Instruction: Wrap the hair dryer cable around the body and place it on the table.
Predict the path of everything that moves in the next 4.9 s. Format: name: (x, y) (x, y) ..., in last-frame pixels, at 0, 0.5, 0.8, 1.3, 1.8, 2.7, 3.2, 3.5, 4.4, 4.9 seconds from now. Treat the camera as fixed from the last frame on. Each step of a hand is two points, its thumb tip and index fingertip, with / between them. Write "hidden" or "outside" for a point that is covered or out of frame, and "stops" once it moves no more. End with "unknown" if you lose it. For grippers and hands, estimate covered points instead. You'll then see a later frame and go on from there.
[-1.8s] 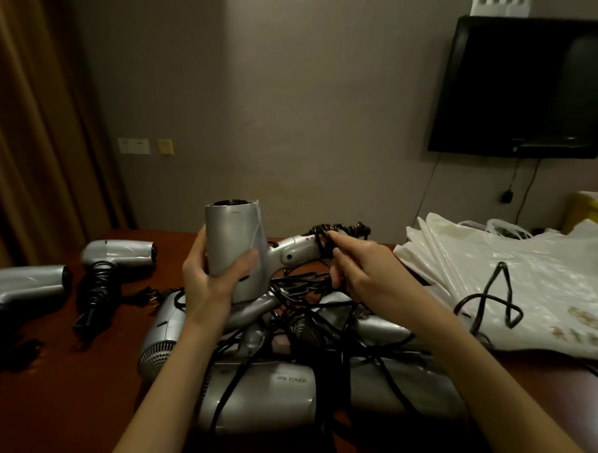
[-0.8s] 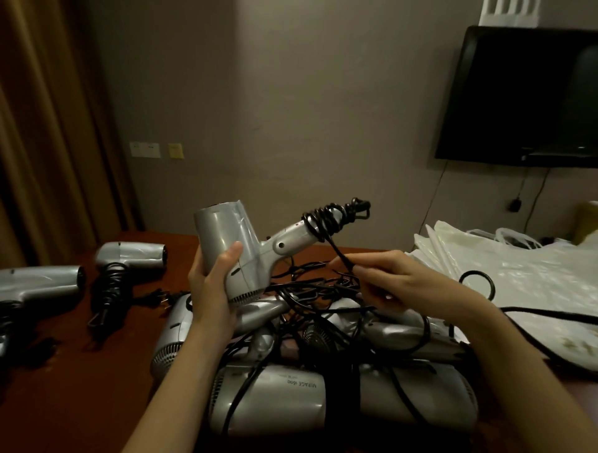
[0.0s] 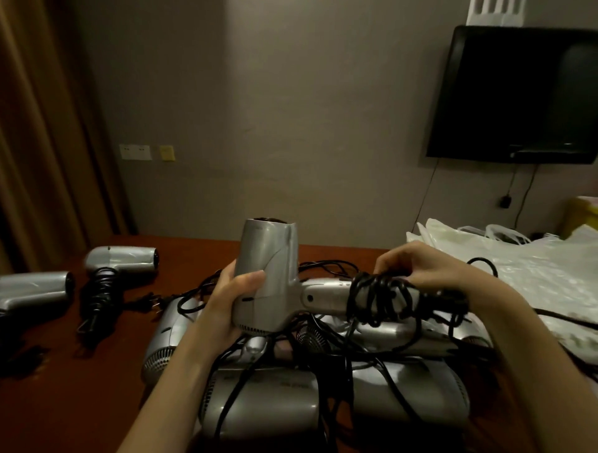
silver hair dryer with black cord: (290, 290) (291, 292) (295, 294) (270, 263) (270, 262) (249, 253) (235, 245) stops
left hand: (270, 281)/(282, 254) (274, 294)/(279, 253) (281, 291)/(290, 254) (264, 261)/(249, 227) (264, 258)/(246, 225) (237, 246)/(221, 222) (210, 236)/(214, 224) (206, 236)/(221, 225) (196, 236)/(226, 228) (200, 245)/(229, 228)
right hand: (368, 302)/(376, 297) (387, 273)/(389, 282) (346, 267)/(362, 271) (374, 250)/(344, 236) (352, 256)/(337, 252) (310, 269)/(300, 301) (294, 246)/(297, 275) (271, 264)/(287, 293) (290, 245)/(289, 250) (302, 202)/(333, 202)

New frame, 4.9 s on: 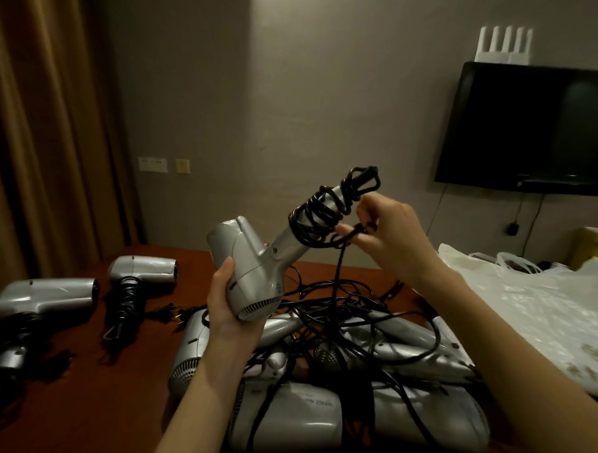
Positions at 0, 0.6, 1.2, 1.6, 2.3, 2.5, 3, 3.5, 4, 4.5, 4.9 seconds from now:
silver hair dryer with black cord: (266, 262) (272, 265) (273, 264) (271, 265) (275, 268) (278, 271) (297, 286) (299, 296) (293, 297) (285, 264) (269, 254)
left hand: (241, 262)/(259, 246) (246, 264)/(264, 247) (251, 260)/(263, 246) (252, 260)/(262, 245) (254, 261)/(266, 255) (264, 262)/(270, 256) (284, 288)/(295, 266) (291, 295)/(294, 269) (291, 300)/(287, 274) (267, 253)/(280, 251) (258, 238)/(260, 238)
right hand: (332, 225)/(359, 227) (348, 269)/(323, 260) (358, 270)/(323, 245) (357, 242)/(353, 242) (364, 271)/(352, 261) (340, 297)/(326, 288) (357, 249)/(353, 243) (351, 267)/(337, 251) (385, 293)/(386, 290) (374, 294)/(386, 293) (421, 247)/(418, 265)

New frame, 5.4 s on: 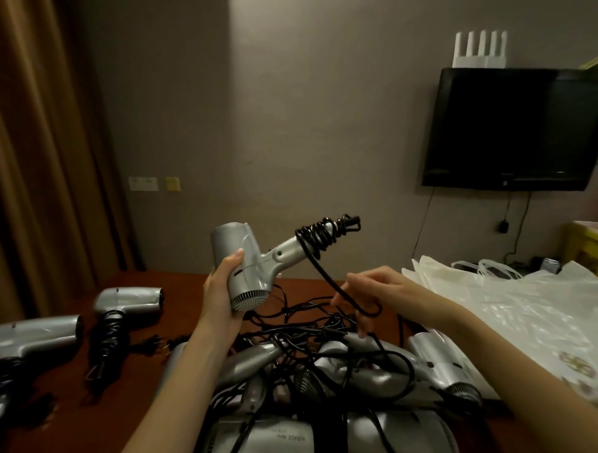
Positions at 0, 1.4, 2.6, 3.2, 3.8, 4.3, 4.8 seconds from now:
silver hair dryer with black cord: (261, 266) (271, 297) (284, 332) (269, 315) (258, 312) (250, 305) (266, 311)
left hand: (244, 253)/(247, 250) (264, 291)/(259, 273) (267, 330)/(275, 302) (256, 309)/(254, 287) (250, 308)/(241, 285) (241, 301)/(229, 281) (255, 317)/(256, 284)
right hand: (346, 273)/(330, 295) (317, 310)/(341, 351) (314, 278)/(336, 278) (318, 262)/(318, 273) (316, 317)/(305, 313) (315, 307)/(320, 331) (309, 331)/(302, 330)

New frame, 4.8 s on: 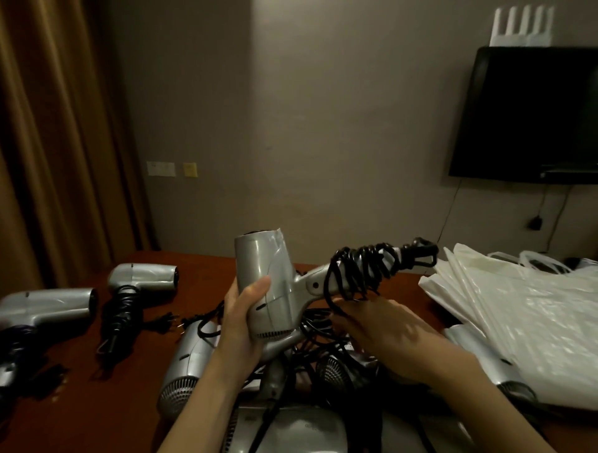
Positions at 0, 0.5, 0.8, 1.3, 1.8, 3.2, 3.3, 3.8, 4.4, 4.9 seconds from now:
silver hair dryer with black cord: (290, 289) (316, 323) (318, 324) (324, 330) (321, 323) (271, 283) (261, 279) (258, 276) (313, 318) (290, 292)
left hand: (281, 290)/(278, 260) (296, 321)/(301, 281) (297, 323)/(304, 284) (304, 333)/(313, 290) (306, 320)/(309, 280) (264, 273)/(248, 256) (253, 268)/(237, 254) (238, 268)/(241, 256) (301, 317)/(304, 279) (285, 288)/(270, 258)
right hand: (337, 312)/(328, 313) (359, 292)/(373, 276) (371, 288)/(379, 299) (416, 316)/(402, 280) (356, 279)/(355, 270) (329, 302)/(339, 325) (333, 310)/(332, 325) (353, 304)/(340, 297) (388, 279)/(416, 306) (339, 302)/(325, 303)

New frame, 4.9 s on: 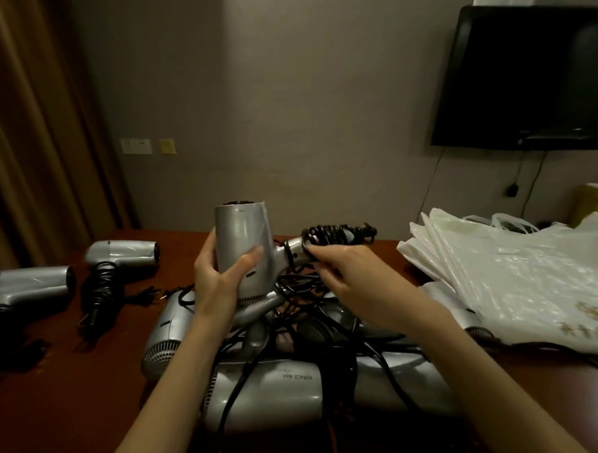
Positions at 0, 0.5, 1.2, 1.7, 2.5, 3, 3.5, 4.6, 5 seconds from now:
silver hair dryer with black cord: (265, 256) (257, 250) (284, 281) (288, 282) (208, 234) outside outside outside outside
silver hair dryer with black cord: (174, 329) (174, 329) (174, 329) (174, 329) (174, 329) (174, 329) (174, 329) (174, 329) (216, 324)
left hand: (259, 250)/(244, 224) (238, 240)/(251, 233) (264, 267)/(293, 258) (274, 265)/(285, 254) (175, 244)/(202, 245) outside outside (84, 327)/(86, 320) (224, 331)/(214, 309)
right hand: (313, 263)/(301, 265) (309, 280)/(311, 302) (354, 279)/(351, 268) (335, 262)/(321, 245) (215, 264)/(239, 221) outside outside (134, 309)/(139, 311) (263, 312)/(253, 294)

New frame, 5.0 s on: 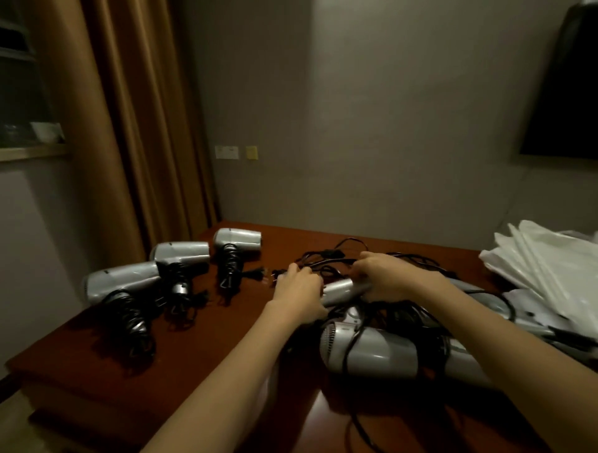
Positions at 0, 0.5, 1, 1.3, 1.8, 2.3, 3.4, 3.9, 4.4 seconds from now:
silver hair dryer with black cord: (327, 296) (254, 276) (329, 274) (322, 275) (335, 273) (378, 268) (351, 270) (270, 271) (206, 281)
left hand: (328, 305)/(317, 287) (263, 291)/(257, 277) (355, 250)/(334, 239) (351, 238)/(342, 237) (371, 232)/(364, 229) (406, 227)/(397, 224) (381, 223)/(371, 223) (307, 212)/(302, 229) (247, 227)/(246, 229)
right hand: (361, 293)/(351, 279) (344, 246)/(345, 260) (339, 172)/(345, 166) (338, 184)/(333, 183) (399, 280)/(421, 278) (389, 195)/(391, 206) (391, 169)/(384, 180) (305, 269)/(282, 253) (274, 237)/(281, 236)

